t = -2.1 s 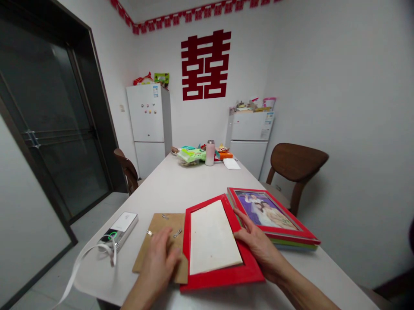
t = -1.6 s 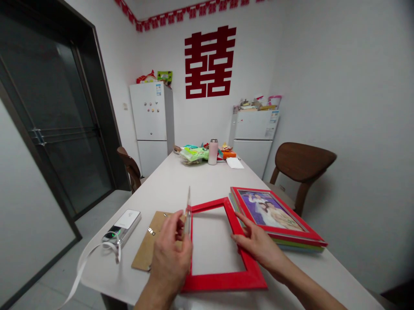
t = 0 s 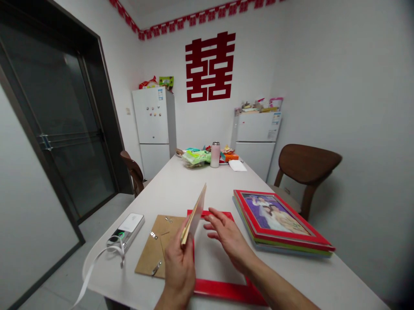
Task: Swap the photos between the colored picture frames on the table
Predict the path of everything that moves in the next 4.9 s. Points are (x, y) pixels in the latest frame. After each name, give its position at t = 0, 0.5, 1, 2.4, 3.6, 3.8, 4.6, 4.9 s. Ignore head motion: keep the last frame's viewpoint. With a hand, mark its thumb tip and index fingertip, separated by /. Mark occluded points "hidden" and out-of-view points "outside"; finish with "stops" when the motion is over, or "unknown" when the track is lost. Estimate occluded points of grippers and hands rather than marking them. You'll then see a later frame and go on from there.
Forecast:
brown backing board with stand: (162, 245) (162, 245) (162, 245) (184, 237) (215, 245) stops
photo of couple in red dress and dark suit: (195, 215) (225, 247) (217, 245) (217, 226) hidden hidden hidden hidden
left hand: (190, 237)/(193, 222) (192, 253)/(189, 234) (200, 277)/(198, 248) (179, 266)/(173, 235) (220, 299)/(210, 264) (220, 298)/(210, 259) (215, 302)/(209, 281) (215, 300)/(208, 281)
right hand: (209, 217)/(207, 211) (235, 232)/(227, 219) (226, 229)/(222, 225) (211, 275)/(198, 240) (227, 253)/(226, 239) (229, 257)/(228, 239) (215, 277)/(213, 274) (218, 279)/(214, 281)

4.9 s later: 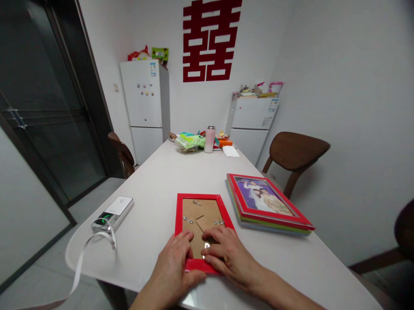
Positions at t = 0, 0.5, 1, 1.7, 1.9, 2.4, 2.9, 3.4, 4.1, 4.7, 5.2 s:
red picture frame: (203, 230) (203, 231) (204, 231) (204, 230) (200, 213) (257, 186) (276, 188) (250, 182) (198, 169) stops
brown backing board with stand: (202, 228) (203, 230) (204, 230) (204, 228) (199, 213) hidden hidden hidden hidden hidden hidden
photo of couple in red dress and dark suit: hidden hidden hidden hidden hidden (276, 181) (284, 185) (255, 179) (200, 165) (200, 165) (193, 170)
red frame with purple wedding photo: (263, 197) (263, 197) (263, 197) (263, 197) (263, 197) (263, 197) (263, 197) (245, 208) (196, 176) stops
lime green picture frame: (270, 225) (270, 225) (270, 225) (270, 225) (270, 225) (270, 225) (270, 225) (246, 214) (200, 193) stops
left hand: (202, 276)/(196, 259) (202, 275)/(197, 254) (202, 276)/(196, 256) (202, 279)/(196, 250) (196, 254)/(184, 247) (240, 196)/(226, 183) (258, 202)/(253, 198) (226, 203)/(225, 192) (175, 177)/(170, 172) (217, 167)/(199, 152) (176, 165)/(190, 189)
right hand: (206, 257)/(202, 259) (196, 227)/(189, 225) (188, 217)/(185, 219) (203, 195)/(202, 197) (223, 196)/(215, 195) (263, 187)/(254, 180) (284, 185)/(277, 180) (265, 193)/(252, 193) (223, 172)/(226, 165) (226, 166)/(222, 150) (202, 163)/(200, 184)

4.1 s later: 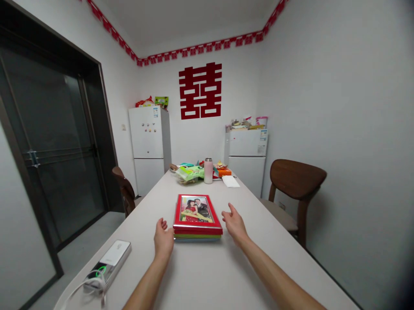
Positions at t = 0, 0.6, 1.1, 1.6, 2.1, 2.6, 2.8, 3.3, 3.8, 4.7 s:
red picture frame: (197, 210) (197, 210) (194, 212) (197, 219) (235, 277) (216, 309) outside outside outside outside
brown backing board with stand: hidden hidden hidden hidden (235, 278) (216, 309) (216, 309) (216, 309) (211, 307) (212, 309)
photo of couple in red dress and dark suit: (196, 209) (196, 209) (191, 212) (198, 218) hidden hidden hidden hidden hidden hidden
left hand: (175, 217)/(170, 212) (210, 216)/(195, 197) (174, 209)/(188, 235) (190, 230)/(194, 230) outside/(240, 304) unknown
right hand: (222, 211)/(226, 202) (219, 213)/(215, 195) (199, 206)/(199, 227) (199, 245)/(193, 237) (262, 238)/(248, 226) (239, 290)/(229, 261) (240, 294)/(230, 265) (237, 294)/(226, 278) (216, 286)/(209, 279) (203, 262)/(200, 258)

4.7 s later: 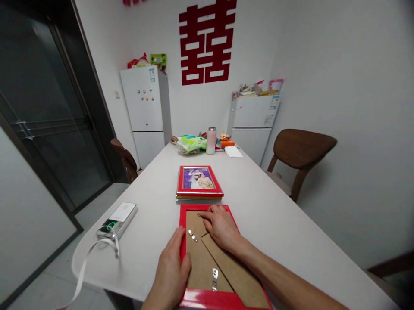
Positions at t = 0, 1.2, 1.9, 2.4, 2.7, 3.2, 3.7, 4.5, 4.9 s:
red picture frame: (215, 254) (220, 254) (221, 254) (225, 252) (231, 250) (231, 249) (233, 251) (234, 256) (234, 256)
brown backing board with stand: (212, 251) (217, 248) (183, 251) (161, 246) (156, 246) stops
photo of couple in red dress and dark suit: hidden hidden (223, 250) (223, 250) (232, 251) (201, 238) (193, 248) (195, 242) (214, 240)
left hand: (186, 251)/(185, 228) (197, 252)/(190, 228) (169, 238)/(175, 238) (145, 240)/(139, 228) (197, 263)/(189, 232) (194, 250)/(189, 223) (167, 266)/(165, 245) (194, 281)/(204, 241) (197, 242)/(193, 226)
right hand: (204, 218)/(201, 215) (225, 250)/(215, 232) (226, 253)/(220, 249) (245, 232)/(239, 214) (251, 227)/(248, 208) (247, 224)/(245, 205) (251, 229)/(246, 217) (205, 226)/(199, 218) (231, 223)/(222, 212)

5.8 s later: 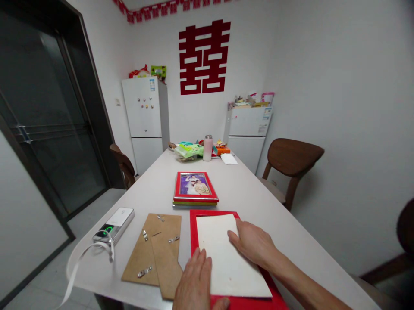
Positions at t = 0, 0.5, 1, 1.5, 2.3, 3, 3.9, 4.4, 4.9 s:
red picture frame: (228, 257) (228, 257) (228, 257) (228, 257) (233, 257) (213, 250) (209, 246) stops
brown backing board with stand: (155, 248) (157, 249) (153, 250) (183, 227) (233, 257) (212, 247) (208, 244) stops
left hand: (217, 302)/(212, 258) (142, 284)/(141, 255) (143, 284)/(143, 258) (176, 261)/(180, 229) outside/(223, 259) outside/(204, 287) (199, 304)/(198, 288) stops
right hand: (232, 230)/(234, 226) (174, 270)/(176, 246) (164, 275)/(161, 244) (214, 254)/(203, 226) (264, 274)/(245, 262) (229, 236)/(225, 238) (213, 275)/(207, 278) (218, 279)/(205, 284) (193, 238)/(190, 240)

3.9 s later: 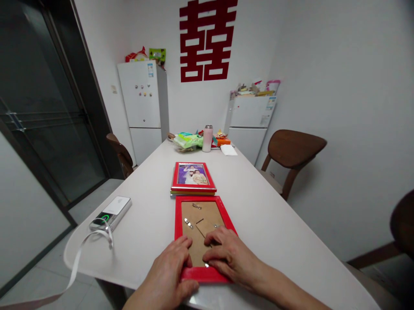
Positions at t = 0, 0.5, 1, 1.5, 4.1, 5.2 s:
red picture frame: (204, 234) (202, 235) (204, 235) (205, 238) (264, 211) (264, 211)
red frame with purple wedding photo: (193, 176) (193, 176) (193, 176) (193, 176) (192, 174) (198, 247)
left hand: (193, 288)/(193, 273) (190, 285)/(190, 271) (190, 287)/(191, 273) (187, 292)/(191, 274) (193, 196)/(191, 198) (225, 295)/(231, 281)
right hand: (208, 262)/(202, 264) (212, 265)/(199, 270) (189, 226)/(186, 228) (195, 212)/(195, 213) (200, 193)/(197, 187) (220, 231)/(212, 217)

